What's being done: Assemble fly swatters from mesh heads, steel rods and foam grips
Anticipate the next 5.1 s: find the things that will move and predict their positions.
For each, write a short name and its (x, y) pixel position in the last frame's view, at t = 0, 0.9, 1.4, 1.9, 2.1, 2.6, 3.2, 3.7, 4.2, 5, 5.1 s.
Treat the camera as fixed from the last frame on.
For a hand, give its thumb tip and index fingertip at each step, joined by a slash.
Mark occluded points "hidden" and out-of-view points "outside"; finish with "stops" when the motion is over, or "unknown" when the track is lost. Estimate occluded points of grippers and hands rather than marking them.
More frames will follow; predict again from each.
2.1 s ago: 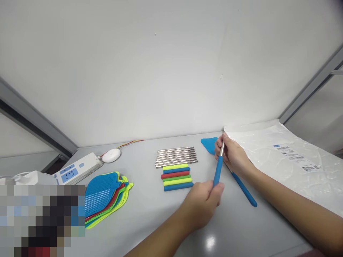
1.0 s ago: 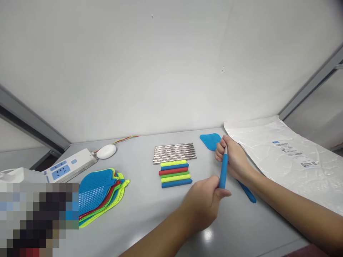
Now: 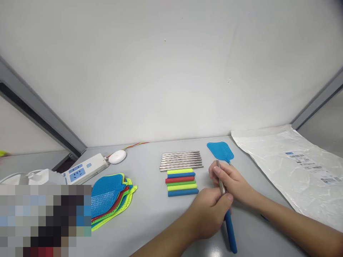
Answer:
steel rod with blue foam grip: (227, 208) (217, 203) (216, 208) (184, 213) outside outside (185, 229) (196, 226) (196, 228) (193, 233) (192, 233)
blue mesh swatter head: (106, 193) (106, 193) (106, 193) (106, 193) (106, 193) (98, 208) (179, 133) (204, 147) (208, 149) (205, 153) (205, 153)
left hand: (228, 195)/(229, 214) (227, 190)/(224, 210) (224, 187)/(225, 202) (184, 178)/(187, 201) (133, 216)/(131, 253) outside (195, 186)/(194, 219) (201, 189)/(207, 193) (201, 188)/(207, 195) (200, 188)/(207, 198) (200, 187)/(207, 198)
right hand: (213, 166)/(213, 178) (219, 158)/(220, 169) (219, 164)/(226, 177) (188, 185)/(194, 186) (148, 210)/(141, 207) (101, 228)/(88, 226) (183, 141)/(180, 143) (213, 151)/(212, 161) (218, 155)/(215, 165) (213, 159)/(218, 173) (213, 160)/(218, 174)

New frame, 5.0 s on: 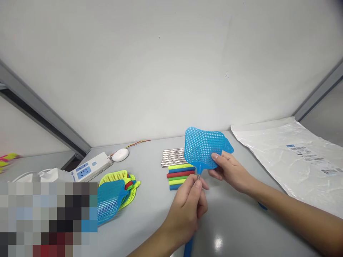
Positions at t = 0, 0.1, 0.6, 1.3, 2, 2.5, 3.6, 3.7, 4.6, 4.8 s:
steel rod with blue foam grip: (193, 221) (192, 221) (186, 219) (190, 221) (186, 186) (191, 192) (191, 200) (196, 204) (210, 207) (211, 208)
blue mesh swatter head: (204, 148) (203, 148) (204, 147) (216, 151) (153, 134) (159, 141) (132, 144) (138, 146) (123, 138) (125, 140)
left hand: (199, 180)/(206, 190) (199, 180)/(206, 190) (199, 177)/(203, 191) (205, 182)/(202, 204) (171, 160)/(184, 168) (166, 162)/(182, 163) (143, 151)/(154, 160) (151, 153)/(165, 163) (151, 150)/(161, 162) (147, 150)/(161, 160)
right hand: (211, 153)/(216, 166) (211, 154)/(216, 168) (212, 156)/(224, 175) unknown

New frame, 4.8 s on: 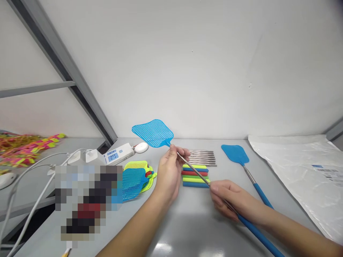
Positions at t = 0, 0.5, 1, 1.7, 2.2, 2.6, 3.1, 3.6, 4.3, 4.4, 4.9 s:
steel rod with blue foam grip: (226, 202) (220, 188) (211, 189) (204, 177) (206, 178) (200, 174) (199, 170) (195, 172) (193, 173) (194, 173) (192, 168)
blue mesh swatter head: (154, 133) (149, 120) (126, 118) (122, 102) (95, 106) (77, 106) (73, 112) (59, 107) (63, 110) (66, 111) (97, 96)
left hand: (174, 144)/(183, 154) (192, 157)/(201, 167) (163, 145)/(174, 152) (187, 158)/(198, 168) (163, 145)/(174, 155) (148, 140)/(160, 148) (144, 139)/(157, 145) (164, 151)/(173, 157) (171, 157)/(181, 163) (174, 158)/(184, 164) (208, 176)/(220, 185)
right hand: (210, 184)/(223, 207) (213, 180)/(225, 201) (211, 190)/(227, 211) (211, 182)/(225, 203) (220, 188)/(237, 206) (260, 215)/(277, 230) (309, 231)/(306, 231) (298, 233)/(293, 233) (285, 229)/(280, 225) (283, 229)/(279, 226) (245, 216)/(247, 223)

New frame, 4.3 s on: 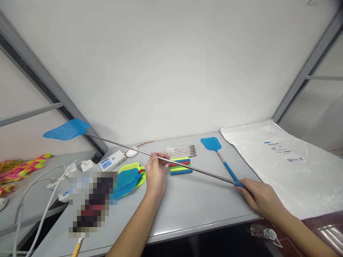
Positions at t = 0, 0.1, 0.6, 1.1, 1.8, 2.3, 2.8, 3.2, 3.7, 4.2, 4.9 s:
steel rod with blue foam grip: (174, 163) (175, 163) (172, 159) (169, 165) (188, 171) (184, 175) (204, 180) (212, 173) (225, 163) (225, 163) (217, 158)
blue mesh swatter head: (68, 130) (69, 130) (84, 118) (80, 133) (122, 142) (118, 149) (157, 154) (179, 140) (205, 139) (207, 139) (196, 139)
left hand: (154, 152)/(163, 156) (156, 153)/(165, 156) (182, 160)/(192, 166) (152, 153)/(166, 152) (176, 160)/(190, 166) (133, 155)/(148, 146) (178, 162)/(190, 159) (196, 159)/(204, 157) (189, 165)/(192, 167) (190, 166)/(192, 165) (190, 167)/(190, 165)
right hand: (240, 188)/(238, 187) (239, 188)/(238, 188) (213, 185)/(216, 190) (211, 187)/(214, 192) (213, 186)/(216, 191) (211, 188)/(215, 194) (210, 186)/(214, 193) (215, 178)/(213, 175) (229, 157)/(230, 163) (222, 159)/(227, 163) (217, 158)/(219, 158)

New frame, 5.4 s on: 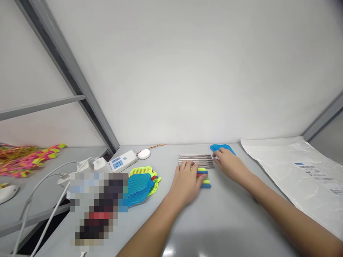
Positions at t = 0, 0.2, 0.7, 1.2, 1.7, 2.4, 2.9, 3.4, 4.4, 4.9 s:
steel rod: (195, 155) (195, 155) (195, 154) (202, 143) (215, 175) (181, 169) (176, 170) (177, 172) (167, 164) (161, 163)
blue foam grip: (197, 172) (197, 172) (197, 172) (197, 172) (197, 172) (197, 172) (197, 172) (196, 172) (192, 194) (191, 187)
left hand: (206, 174)/(202, 166) (206, 174)/(203, 167) (200, 168)/(198, 162) (189, 158)/(184, 144) (213, 174)/(213, 168) (178, 150)/(182, 163) (172, 153)/(175, 160) (174, 157)/(177, 163) (161, 149)/(164, 159) (152, 149)/(157, 158)
right hand: (216, 158)/(215, 158) (212, 151)/(211, 154) (212, 153)/(211, 155) (223, 140)/(221, 145) (219, 152)/(217, 158) (205, 170)/(204, 174) (205, 171)/(203, 173) (209, 170)/(207, 173) (207, 193)/(209, 198) (201, 194)/(205, 199)

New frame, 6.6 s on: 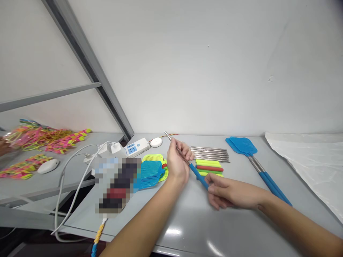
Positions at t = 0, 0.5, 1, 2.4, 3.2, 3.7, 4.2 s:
steel rod: (181, 153) (201, 151) (235, 172) (270, 171) (280, 184) (221, 152) hidden
blue foam grip: (200, 178) hidden hidden (263, 188) (253, 195) (218, 182) hidden
left hand: (175, 138)/(181, 150) (203, 154)/(211, 166) (243, 187)/(242, 165) (247, 199)/(244, 192) (255, 205)/(242, 193) (227, 199)/(220, 205) (156, 196)/(159, 183)
right hand: (207, 186)/(209, 190) (214, 182)/(214, 186) (240, 169)/(234, 176) (268, 155)/(271, 179) (277, 168)/(287, 195) (221, 150)/(214, 150) unknown

